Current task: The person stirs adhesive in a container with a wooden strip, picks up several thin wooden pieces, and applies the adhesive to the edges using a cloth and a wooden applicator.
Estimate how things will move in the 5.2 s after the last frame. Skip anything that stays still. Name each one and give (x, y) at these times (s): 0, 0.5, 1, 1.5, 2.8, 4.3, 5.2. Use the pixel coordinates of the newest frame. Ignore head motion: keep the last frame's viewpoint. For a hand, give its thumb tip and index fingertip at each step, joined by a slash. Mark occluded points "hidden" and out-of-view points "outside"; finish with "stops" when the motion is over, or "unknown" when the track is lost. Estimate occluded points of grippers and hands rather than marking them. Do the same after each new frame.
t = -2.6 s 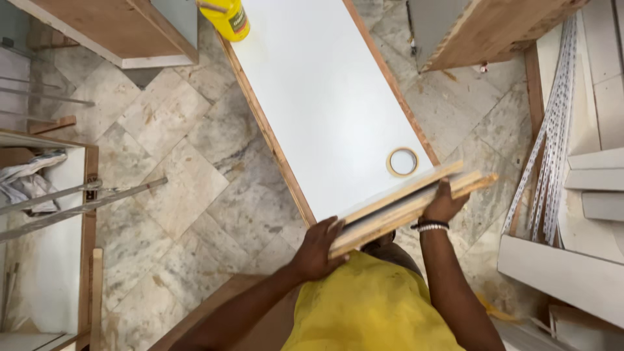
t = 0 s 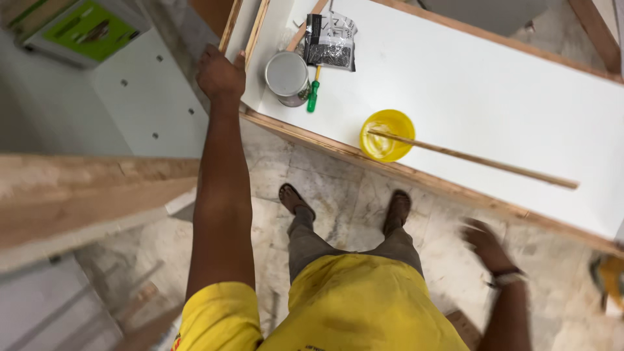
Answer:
left hand: (241, 58)/(209, 52) (241, 48)/(223, 53) (227, 75)/(201, 75) (205, 156)/(185, 149) (125, 307)/(125, 301) (166, 292)/(173, 277) (192, 214)/(191, 197)
right hand: (470, 232)/(466, 218) (265, 231)/(261, 217) outside (319, 308)/(327, 301) (238, 151)/(244, 148) (208, 340)/(218, 328) outside

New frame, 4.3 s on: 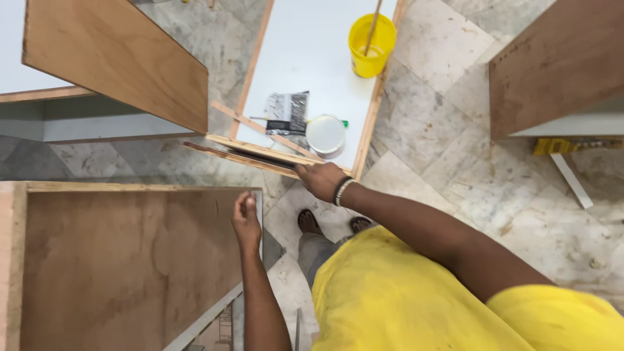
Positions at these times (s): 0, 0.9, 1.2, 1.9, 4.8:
left hand: (250, 199)/(247, 194) (203, 138)/(191, 132) (178, 142)/(202, 145) (204, 130)/(217, 142) outside
right hand: (304, 181)/(301, 168) (409, 182)/(385, 178) (403, 189)/(375, 179) (421, 180)/(391, 173) outside

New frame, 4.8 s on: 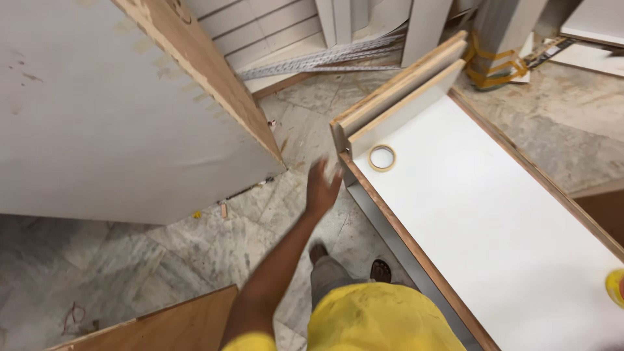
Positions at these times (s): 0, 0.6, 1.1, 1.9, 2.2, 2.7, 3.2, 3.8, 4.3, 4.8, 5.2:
left hand: (340, 173)/(325, 159) (381, 113)/(376, 108) (381, 107)/(379, 101) (387, 65)/(393, 81) (469, 16)/(475, 28) outside/(483, 29) (434, 18)/(425, 50) (343, 93)/(352, 105) (337, 91)/(355, 111) (356, 82)/(362, 114) (345, 108)/(350, 136)
right hand: (609, 287)/(610, 288) (413, 70)/(432, 57) (410, 81)/(446, 80) (365, 87)/(400, 91) (364, 84)/(386, 92) (348, 89)/(367, 107) (303, 132)/(310, 156) (252, 212)/(263, 236) (253, 220)/(240, 235) (331, 79)/(320, 116) (333, 88)/(321, 118)

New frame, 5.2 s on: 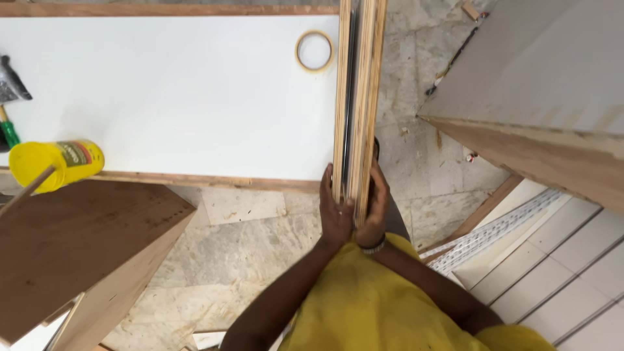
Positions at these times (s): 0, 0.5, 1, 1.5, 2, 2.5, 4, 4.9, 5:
left hand: (349, 196)/(328, 167) (370, 117)/(345, 94) (314, 78)/(318, 72) (158, 247)/(167, 243) (5, 187)/outside outside (32, 210)/(17, 208) outside/(4, 198) outside
right hand: (375, 213)/(375, 168) (410, 112)/(403, 89) outside (243, 92)/(246, 87) (16, 182)/(17, 172) outside (41, 268)/(48, 259) (45, 268)/(39, 247) (42, 266)/(37, 246)

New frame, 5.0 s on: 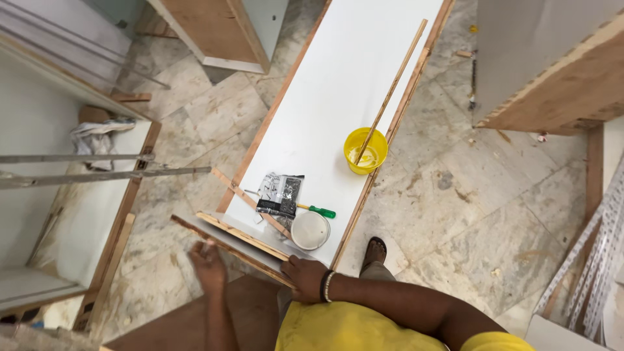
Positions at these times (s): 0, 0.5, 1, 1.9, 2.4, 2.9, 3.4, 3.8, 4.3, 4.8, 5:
left hand: (211, 244)/(201, 244) (166, 205)/(195, 206) (170, 204)/(198, 216) (188, 227)/(219, 233) (240, 255)/(270, 255) (229, 259)/(261, 258) (262, 205)/(288, 204) (261, 160)/(281, 160) (328, 256)/(329, 256) (369, 347)/(371, 343) outside
right hand: (295, 289)/(286, 268) (282, 286)/(285, 268) (280, 283)/(286, 270) (333, 280)/(330, 271) (414, 292)/(412, 284) (433, 300)/(430, 292) (423, 230)/(431, 221) (411, 196)/(418, 187) (412, 189)/(423, 180) (402, 192)/(401, 178) (378, 258)/(369, 241)

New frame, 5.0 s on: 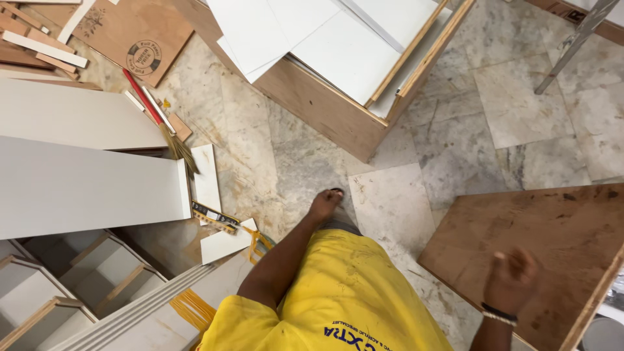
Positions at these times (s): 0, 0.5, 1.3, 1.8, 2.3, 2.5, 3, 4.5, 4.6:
white laminate sheet: (249, 29) (249, 29) (304, 117) (386, 143) outside outside outside (504, 213) (493, 209)
white laminate sheet: (297, 21) (297, 21) (333, 91) (493, 180) outside outside outside outside outside
left hand: (343, 192)/(342, 196) (251, 83)/(247, 97) (313, 163)/(313, 154) (355, 249)/(355, 232) (462, 312)/(475, 290) (523, 279)/(523, 281) (605, 262)/(589, 236) (473, 222)/(447, 211) (459, 223)/(432, 212)
right hand: (498, 253)/(515, 251) (359, 223)/(369, 214) (381, 185)/(359, 178) (471, 259)/(428, 218) outside outside outside outside outside

